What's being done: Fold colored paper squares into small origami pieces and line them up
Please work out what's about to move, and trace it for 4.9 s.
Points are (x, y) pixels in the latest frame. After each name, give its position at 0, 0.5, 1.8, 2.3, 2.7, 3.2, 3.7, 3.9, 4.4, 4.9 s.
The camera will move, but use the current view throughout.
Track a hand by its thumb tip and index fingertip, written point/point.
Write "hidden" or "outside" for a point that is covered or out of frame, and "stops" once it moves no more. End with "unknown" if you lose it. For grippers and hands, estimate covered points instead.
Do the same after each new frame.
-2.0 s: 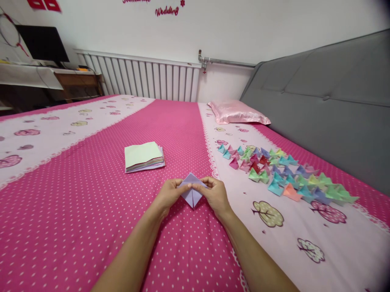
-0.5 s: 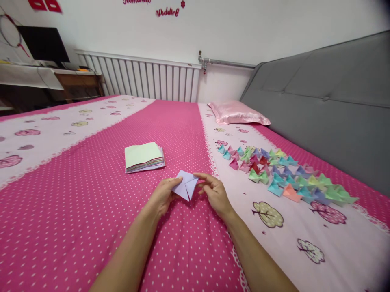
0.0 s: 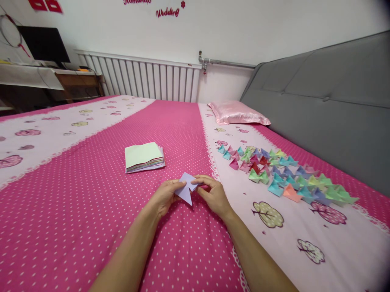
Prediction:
lavender folded origami paper: (187, 187) (189, 191) (187, 192) (187, 190) (188, 195) (193, 180) (195, 186) (195, 189) (197, 190) (202, 186)
left hand: (188, 182)/(190, 184) (191, 185)/(194, 188) (190, 180)/(189, 188) (183, 179)/(183, 183) (185, 184)/(187, 186) (184, 180)/(189, 180) (190, 184)/(190, 181) (191, 184)/(191, 181) (190, 186)/(190, 185) (195, 187)/(194, 186)
right hand: (198, 187)/(191, 182) (194, 186)/(195, 183) (199, 180)/(201, 177) (204, 179)/(199, 171) (194, 188)/(189, 184) (196, 185)/(194, 182) (196, 186)/(195, 180) (198, 185)/(194, 182) (195, 187)/(196, 187) (194, 188)/(198, 178)

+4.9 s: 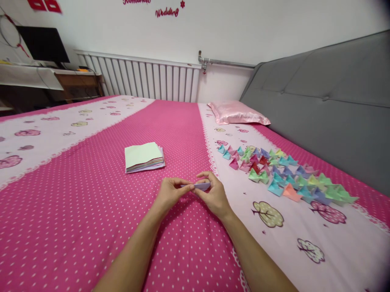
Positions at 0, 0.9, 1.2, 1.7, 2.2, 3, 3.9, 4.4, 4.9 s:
lavender folded origami paper: (202, 186) (192, 183) (191, 184) (192, 183) (192, 180) (191, 180) (193, 184) (193, 183) (193, 187)
left hand: (195, 187)/(194, 186) (194, 184)/(193, 188) (194, 184)/(191, 191) (192, 182)/(190, 190) (191, 180)/(190, 189) (191, 181)/(189, 189) (193, 183)/(191, 193) (193, 183)/(191, 187) (193, 186)/(190, 191)
right hand: (194, 188)/(198, 177) (193, 188)/(195, 175) (195, 185)/(199, 175) (200, 179)/(200, 171) (187, 191)/(189, 181) (190, 188)/(190, 181) (200, 178)/(200, 188) (200, 177)/(200, 188) (195, 183)/(195, 185)

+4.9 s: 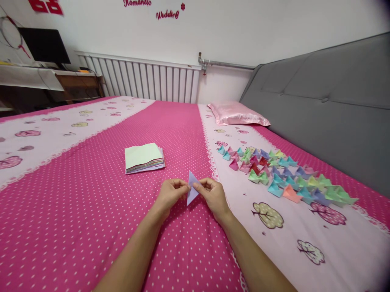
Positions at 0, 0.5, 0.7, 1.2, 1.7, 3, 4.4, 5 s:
lavender folded origami paper: (193, 188) (194, 192) (195, 198) (198, 201) (189, 186) (192, 192) (189, 184) (195, 186)
left hand: (193, 187)/(190, 192) (198, 190)/(192, 193) (199, 194)/(193, 199) (200, 201)/(193, 203) (192, 186)/(188, 187) (196, 189)/(195, 186) (192, 187)/(195, 183) (193, 191)/(200, 176)
right hand: (195, 184)/(195, 186) (195, 185)/(194, 187) (193, 186)/(192, 188) (198, 181)/(196, 182) (192, 188)/(191, 178) (191, 193)/(191, 181) (197, 192)/(189, 177) (201, 188)/(196, 175)

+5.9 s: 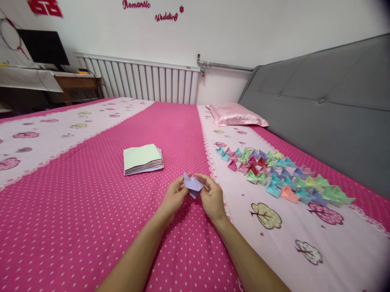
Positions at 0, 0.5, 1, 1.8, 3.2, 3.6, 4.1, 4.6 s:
left hand: (195, 186)/(194, 175) (193, 182)/(197, 180) (191, 181)/(192, 175) (189, 179)/(187, 176) (184, 177)/(184, 179) (185, 177)/(185, 181) (189, 179)/(192, 189) (189, 178)/(191, 188)
right hand: (200, 188)/(195, 175) (203, 186)/(198, 180) (199, 189)/(191, 185) (191, 190)/(198, 181) (187, 189)/(186, 192) (186, 190)/(192, 197) (187, 189)/(188, 196) (185, 191)/(185, 195)

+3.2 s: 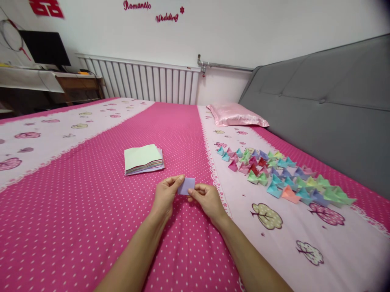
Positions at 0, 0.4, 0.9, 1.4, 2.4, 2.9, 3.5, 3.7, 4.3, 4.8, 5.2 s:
lavender folded origami paper: (186, 186) (187, 187) (188, 185) (188, 186) (183, 187) (183, 189) (186, 191) (187, 192) (193, 189) (194, 194) (190, 189)
left hand: (185, 177)/(185, 179) (186, 177)/(186, 181) (190, 179)/(192, 189) (190, 179)/(192, 188) (182, 176)/(185, 182) (183, 179)/(185, 183) (186, 180)/(189, 185) (188, 181)/(191, 188) (193, 184)/(200, 185) (198, 191)/(203, 192) (190, 180)/(195, 185)
right hand: (188, 189)/(187, 192) (187, 190)/(193, 197) (188, 189)/(189, 196) (186, 191)/(186, 195) (193, 189)/(194, 178) (193, 197)/(183, 188) (191, 195)/(183, 189) (190, 193)/(185, 189) (191, 189)/(192, 187) (191, 191)/(197, 187) (192, 188)/(194, 182)

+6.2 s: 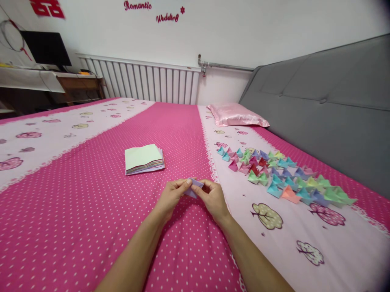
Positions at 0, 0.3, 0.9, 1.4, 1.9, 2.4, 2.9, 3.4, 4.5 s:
lavender folded origami paper: (193, 188) (198, 185) (199, 191) (201, 191) (202, 179) (217, 167) (215, 171) (214, 171) (212, 172)
left hand: (193, 181)/(198, 184) (196, 184)/(197, 181) (196, 184)/(193, 192) (195, 183)/(193, 192) (189, 177)/(191, 179) (220, 171)/(215, 174) (214, 173)/(211, 173) (215, 174)/(212, 172) (213, 174)/(209, 165)
right hand: (194, 185)/(193, 187) (198, 182)/(197, 185) (198, 185)/(197, 184) (203, 182)/(200, 183) (209, 180)/(209, 179) (217, 175)/(216, 173) (217, 174)/(215, 171) (219, 173)/(217, 171) (216, 173)/(219, 171)

